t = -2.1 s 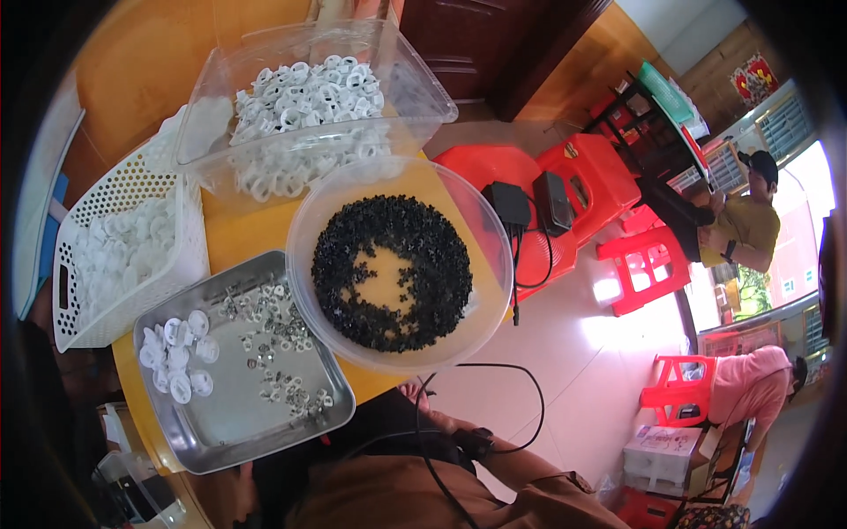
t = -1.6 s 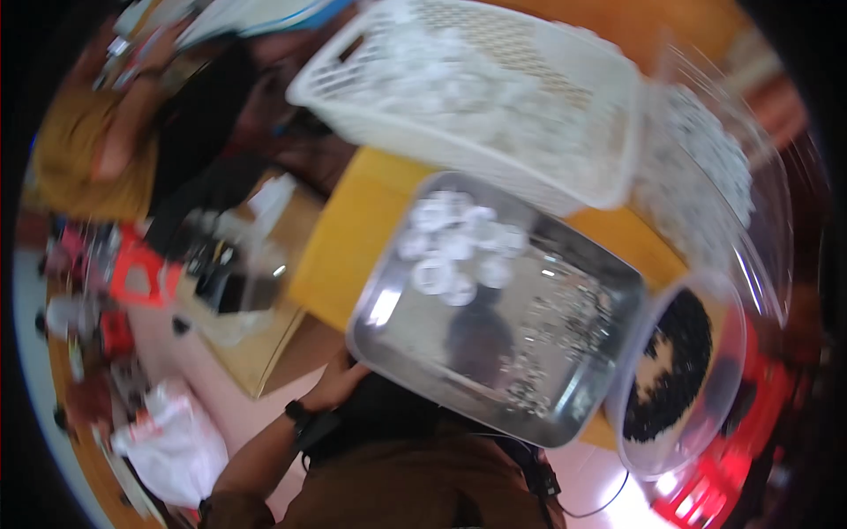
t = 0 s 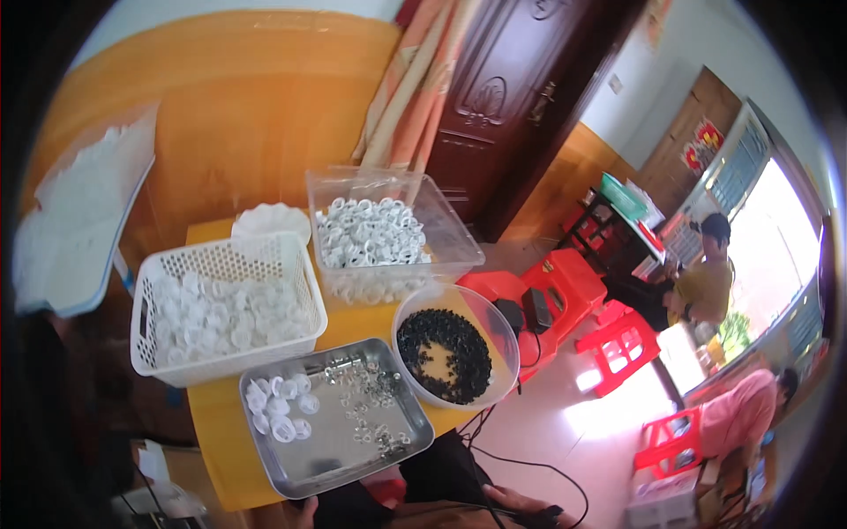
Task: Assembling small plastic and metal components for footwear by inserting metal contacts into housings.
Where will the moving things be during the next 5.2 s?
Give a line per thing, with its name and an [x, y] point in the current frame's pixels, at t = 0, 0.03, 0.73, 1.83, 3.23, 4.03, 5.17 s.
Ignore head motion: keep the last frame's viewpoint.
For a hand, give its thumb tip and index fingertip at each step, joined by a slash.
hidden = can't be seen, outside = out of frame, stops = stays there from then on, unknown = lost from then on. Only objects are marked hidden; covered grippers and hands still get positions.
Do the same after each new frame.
left hand: [308, 495]/[291, 476] [305, 492]/[286, 473] [303, 500]/[274, 486] [270, 512]/[251, 506] [261, 495]/[264, 488] [355, 471]/[353, 454] [344, 465]/[374, 455]
right hand: [479, 489]/[478, 491] [480, 490]/[479, 493] [482, 488]/[487, 478] [463, 477]/[469, 445] [304, 435]/[296, 429] [378, 473]/[365, 468] [384, 477]/[368, 455]

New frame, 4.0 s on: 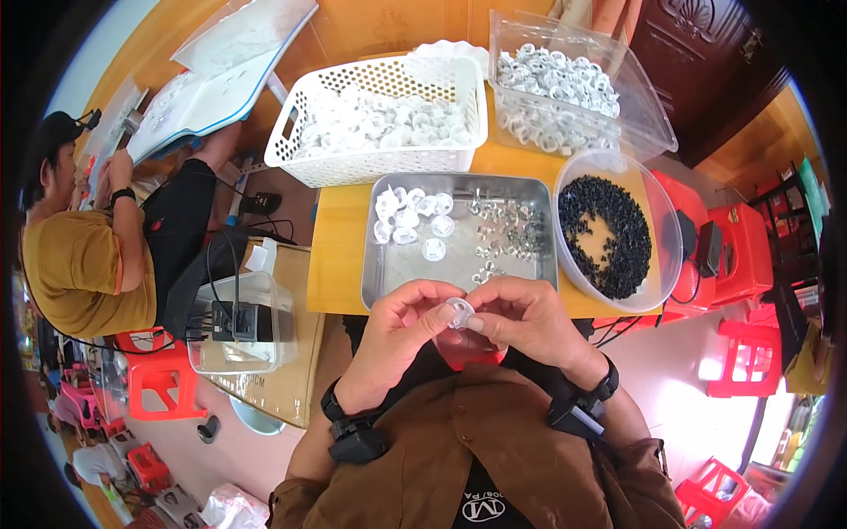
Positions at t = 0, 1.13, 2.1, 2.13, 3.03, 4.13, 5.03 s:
round white plastic housing: [458, 313] [470, 318] [416, 291] [415, 292] [434, 310] [438, 319] [465, 328]
small metal contact: hidden hidden hidden hidden [479, 279] [481, 283] [458, 338]
left hand: [450, 308]/[460, 291] [443, 296]/[483, 304] [387, 287]/[424, 287] [388, 287]/[424, 288] [407, 298]/[438, 301] [409, 312]/[445, 306] [444, 328]/[470, 317]
right hand: [473, 323]/[464, 311] [477, 331]/[473, 295] [496, 282]/[492, 277] [493, 280]/[490, 276] [551, 255]/[548, 242] [497, 288]/[493, 281] [474, 340]/[474, 332]

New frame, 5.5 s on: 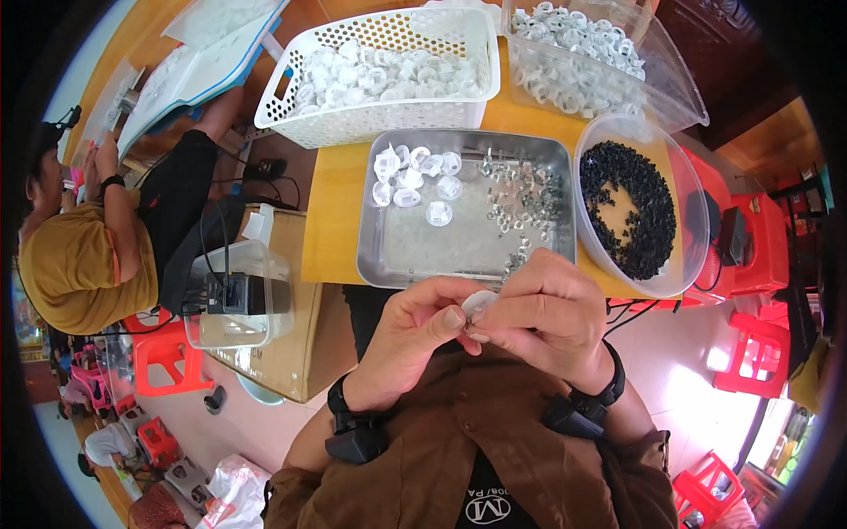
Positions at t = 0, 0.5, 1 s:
right hand: [482, 328]/[487, 316] [496, 327]/[488, 310] [509, 328]/[501, 308]

